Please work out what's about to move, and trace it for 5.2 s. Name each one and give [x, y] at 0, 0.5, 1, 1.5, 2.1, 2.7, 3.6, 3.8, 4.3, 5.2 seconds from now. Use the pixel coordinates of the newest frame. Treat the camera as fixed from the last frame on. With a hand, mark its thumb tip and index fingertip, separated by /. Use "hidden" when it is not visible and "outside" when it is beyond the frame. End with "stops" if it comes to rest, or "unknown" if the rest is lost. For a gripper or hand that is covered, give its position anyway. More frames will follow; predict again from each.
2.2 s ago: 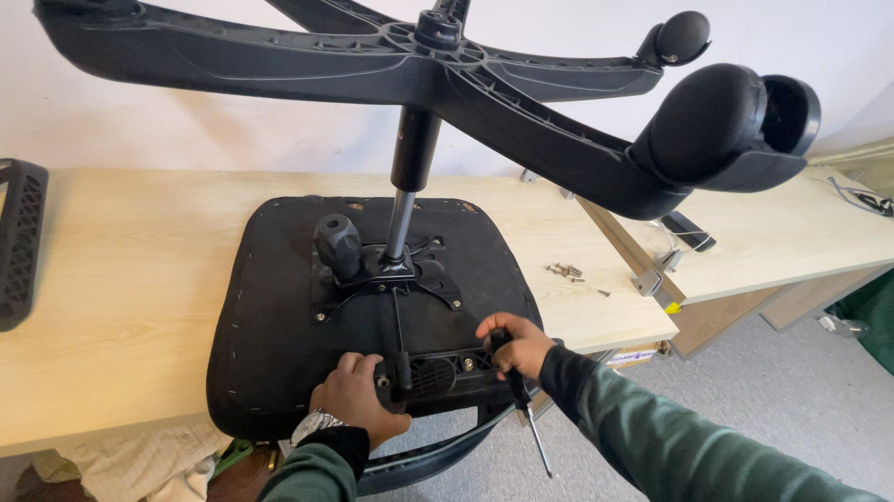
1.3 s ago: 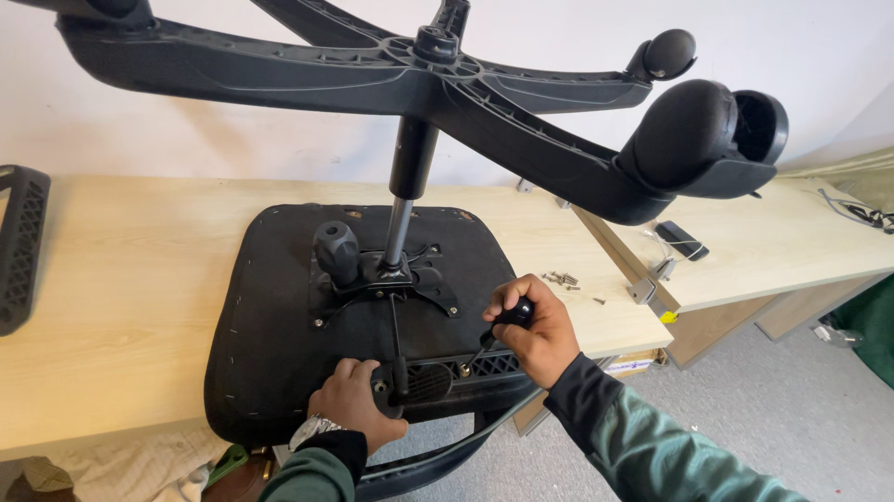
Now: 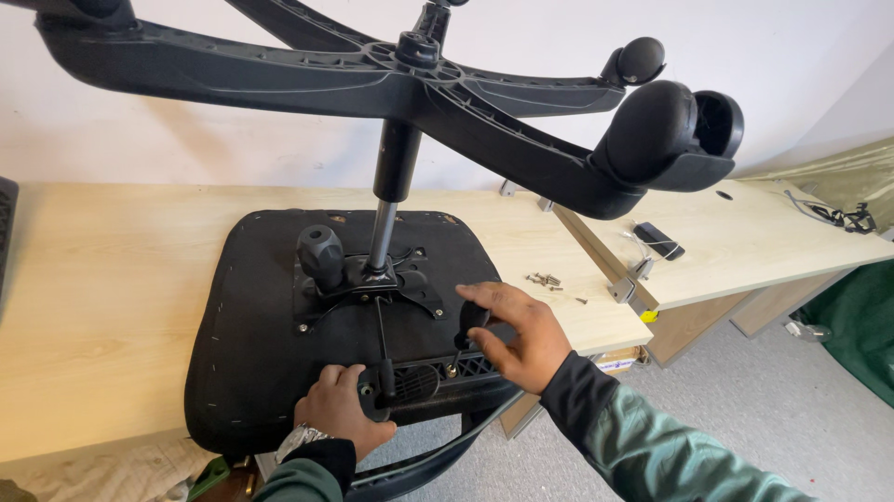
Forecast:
black-handled screwdriver: [467, 335] [467, 333] [466, 340] [468, 337] [468, 331] [466, 353] [474, 344] [475, 336] [477, 331] [466, 339]
left hand: [386, 432]/[354, 372] [385, 431]/[354, 372] [386, 430]/[351, 372] [384, 430]/[353, 373] [386, 429]/[353, 373] [385, 429]/[353, 372] [386, 428]/[353, 371] [387, 428]/[354, 371] [472, 434]/[466, 429] [454, 371]/[443, 366]
right hand: [478, 335]/[461, 288] [475, 339]/[464, 294] [468, 347]/[452, 297] [467, 341]/[450, 295] [466, 334]/[457, 285] [458, 369]/[456, 328] [459, 352]/[473, 317] [472, 349]/[477, 314] [494, 340]/[478, 300] [484, 350]/[458, 308]

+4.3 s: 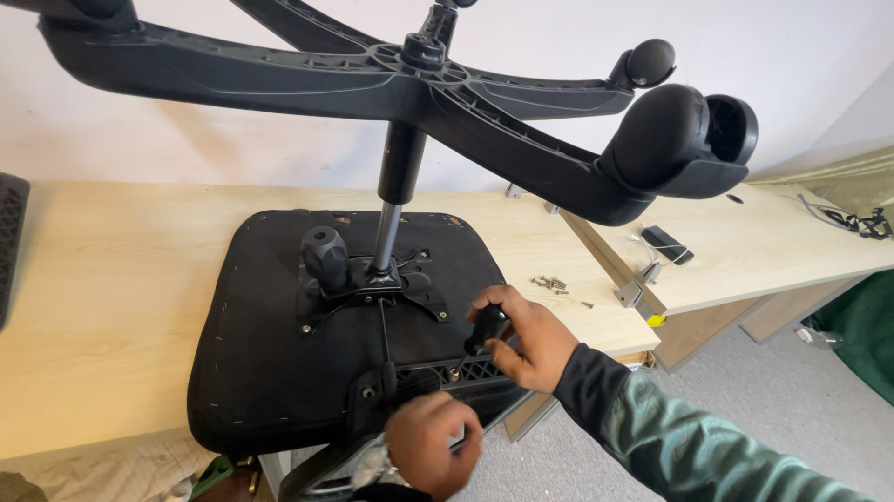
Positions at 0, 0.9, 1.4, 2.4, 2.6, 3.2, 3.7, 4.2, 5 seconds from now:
black-handled screwdriver: [479, 336] [468, 344] [465, 341] [457, 325] [459, 323] [458, 332] [464, 325] [458, 332] [450, 327]
left hand: [473, 439]/[467, 434] [455, 375]/[444, 370] [453, 376]/[445, 368] [456, 377]/[447, 368] [456, 378]/[448, 369] [453, 376]/[447, 367] [453, 379]/[449, 369] [449, 378]/[449, 371] [445, 380]/[449, 369]
right hand: [496, 345]/[481, 304] [486, 355]/[460, 313] [465, 356]/[450, 311] [447, 345]/[451, 293] [442, 336]/[452, 285] [460, 344]/[448, 312] [466, 330]/[447, 288] [461, 344]/[451, 306] [453, 341]/[434, 297]

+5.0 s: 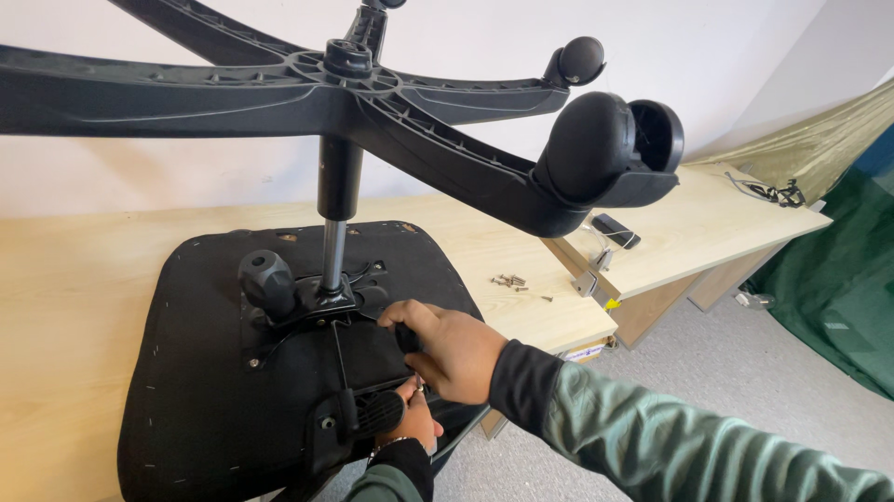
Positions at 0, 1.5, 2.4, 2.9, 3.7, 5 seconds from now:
black-handled screwdriver: [409, 346] [428, 342] [426, 340] [424, 345] [423, 335] [419, 339]
left hand: [416, 390]/[420, 379] [422, 399]/[415, 376] [423, 426]/[405, 379] [426, 423]/[409, 372] [426, 428]/[409, 376] [426, 432]/[407, 375]
right hand: [413, 360]/[389, 316] [429, 346]/[418, 300] [413, 342]/[426, 285] [416, 353]/[415, 298] [399, 336]/[414, 288] [418, 340]/[409, 295]

